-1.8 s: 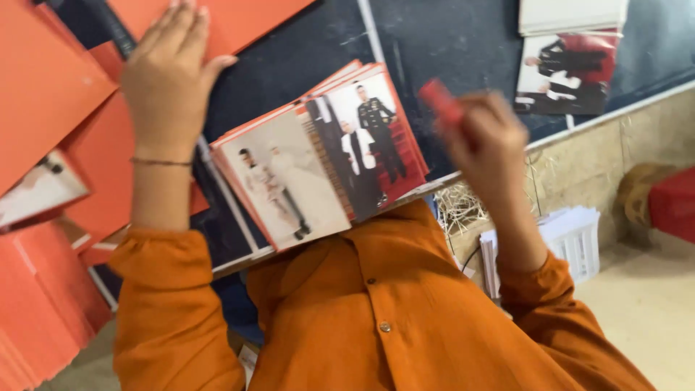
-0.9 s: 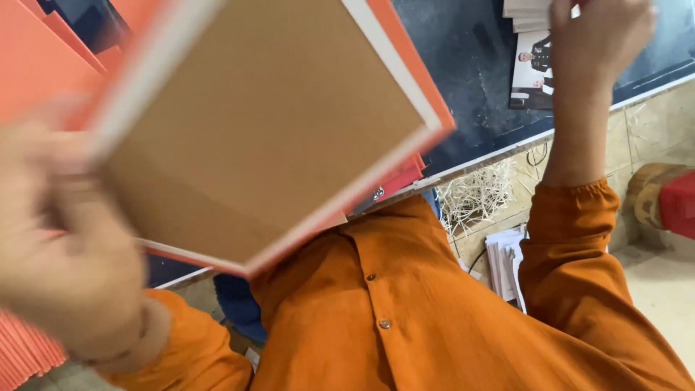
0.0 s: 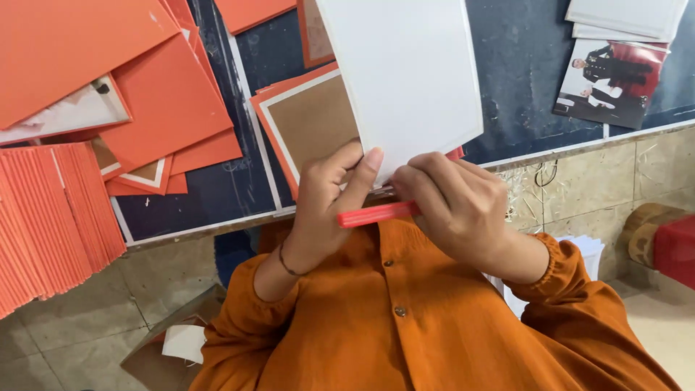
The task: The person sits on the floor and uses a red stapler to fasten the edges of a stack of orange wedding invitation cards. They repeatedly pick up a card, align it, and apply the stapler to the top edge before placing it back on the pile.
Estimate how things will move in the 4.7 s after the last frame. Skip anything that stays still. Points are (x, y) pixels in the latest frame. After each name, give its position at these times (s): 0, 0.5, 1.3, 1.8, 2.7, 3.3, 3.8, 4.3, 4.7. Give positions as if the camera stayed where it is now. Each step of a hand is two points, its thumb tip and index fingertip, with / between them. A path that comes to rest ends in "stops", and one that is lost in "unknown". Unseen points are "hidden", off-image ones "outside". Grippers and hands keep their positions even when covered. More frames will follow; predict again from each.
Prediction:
red stick-shaped hand tool: (380, 214) (418, 178) (642, 193) (666, 210) (611, 304) (587, 191) (569, 108) (469, 117) (431, 118)
folded wedding photo invitation: (402, 81) (434, 106) (94, 97) (40, 193) (471, 160) (430, 147) (394, 135) (347, 140) (341, 131)
left hand: (377, 153)/(349, 191) (364, 184)/(374, 200) (52, 139)/(10, 107) (148, 130)/(157, 107) (305, 119)/(327, 98) (373, 176)/(386, 138) (285, 169)/(274, 178) (271, 175)/(266, 194) (261, 164)/(259, 183)
right hand: (409, 166)/(406, 179) (357, 219)/(376, 211) (655, 146)/(659, 158) (621, 217)/(643, 224) (592, 220)/(588, 161) unknown

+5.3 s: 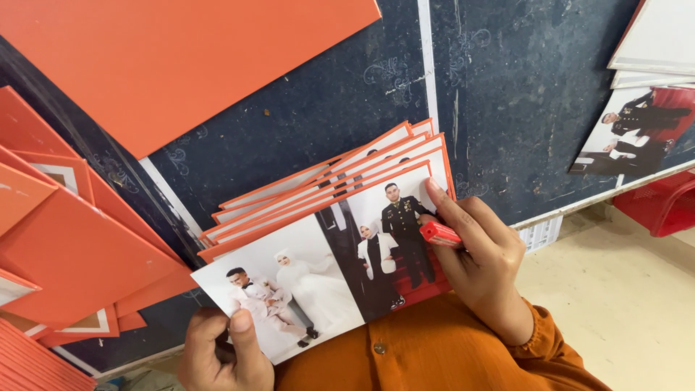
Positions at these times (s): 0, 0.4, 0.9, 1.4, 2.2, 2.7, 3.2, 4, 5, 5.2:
red stick-shaped hand tool: (441, 234) (440, 233) (455, 221) (460, 209) (420, 187) (505, 214) (496, 225) (457, 208) (438, 264) (434, 277)
folded wedding photo invitation: (331, 265) (330, 263) (339, 265) (347, 262) (346, 275) (349, 275) (358, 291) (351, 282) (346, 300) (341, 288)
left hand: (240, 313)/(240, 324) (241, 310)/(245, 322) (247, 304)/(251, 319) (244, 301)/(249, 324) (261, 288)/(253, 323) (285, 278)/(245, 308) (279, 278)/(244, 319) (280, 281)/(242, 324) (256, 292)/(236, 331) (268, 285)/(230, 313)
right hand: (430, 217)/(435, 187) (431, 214)/(434, 186) (436, 209)/(440, 177) (434, 199)/(442, 187) (426, 197)/(421, 163) (470, 224)/(455, 184) (447, 266)/(451, 243) (440, 242)/(465, 249) unknown

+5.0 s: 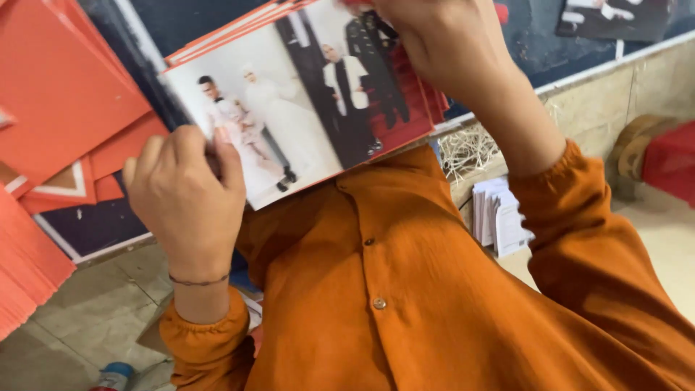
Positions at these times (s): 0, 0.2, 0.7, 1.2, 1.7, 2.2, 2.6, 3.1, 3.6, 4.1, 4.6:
red stick-shaped hand tool: (407, 95) (402, 104) (209, 88) (348, 197) (385, 154) (317, 186) (451, 62) (432, 74) (414, 85) (489, 31) (408, 30)
folded wedding photo invitation: (302, 98) (301, 100) (280, 106) (286, 107) (300, 106) (281, 112) (326, 85) (305, 82) (313, 77) (328, 98) (318, 80)
left hand: (222, 125)/(203, 168) (236, 126)/(199, 155) (266, 192)/(215, 169) (172, 194)/(167, 183) (300, 184)/(230, 124) (237, 190)/(198, 182) (257, 184)/(217, 173) (258, 181)/(221, 169) (273, 177)/(216, 167) (328, 201)/(270, 105) outside

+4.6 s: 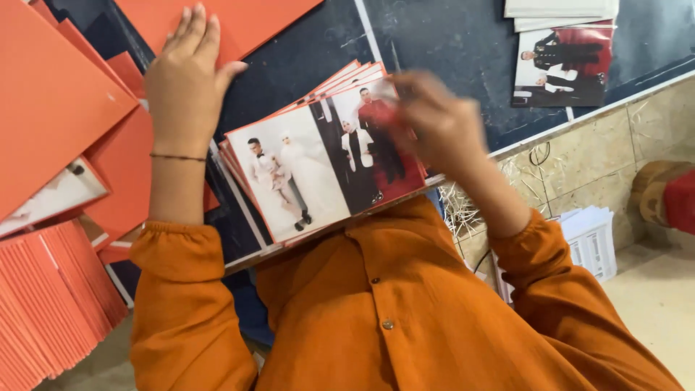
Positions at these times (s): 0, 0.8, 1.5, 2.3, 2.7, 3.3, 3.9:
red stick-shaped hand tool: (389, 119) (391, 171) (393, 234) (341, 6) (377, 202) (322, 268) (381, 198)
orange cover board with brown inside: (223, 22) (137, 32) (342, 196) stops
folded wedding photo invitation: (560, 8) (456, 43) (362, 76) (183, 106) (258, 108) (321, 109) (384, 119)
left hand: (245, 67)/(212, 17) (121, 70)/(160, 60) (356, 141)/(356, 108) (210, 177)/(167, 122) (238, 142)/(195, 93) (279, 185)/(296, 193) (352, 263)/(348, 240)
right hand: (385, 112)/(378, 103) outside (455, 198)/(429, 177) (344, 8)/outside (337, 182)/(345, 163) (306, 229)/(310, 222) (322, 241)/(336, 235)

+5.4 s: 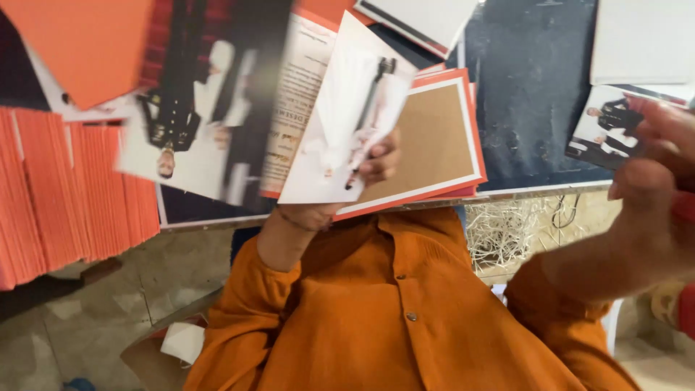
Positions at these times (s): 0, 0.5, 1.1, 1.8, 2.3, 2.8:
red stick-shaped hand tool: (682, 206) (678, 252) (573, 155) (511, 168) (483, 153) (482, 148)
folded wedding photo invitation: (266, 109) (476, 141) (515, 237) (389, 147) (380, 143) (380, 138)
left hand: (366, 129)/(384, 120) (336, 102)/(369, 104) (407, 179)/(421, 139) (318, 158)/(305, 169) (308, 150)/(304, 164) (310, 145)/(305, 165)
right hand: (646, 160)/(659, 127) (605, 197)/(579, 110) (608, 190)/(608, 150) (484, 138)/(502, 112) (465, 133)/(473, 105) (465, 130)/(470, 104)

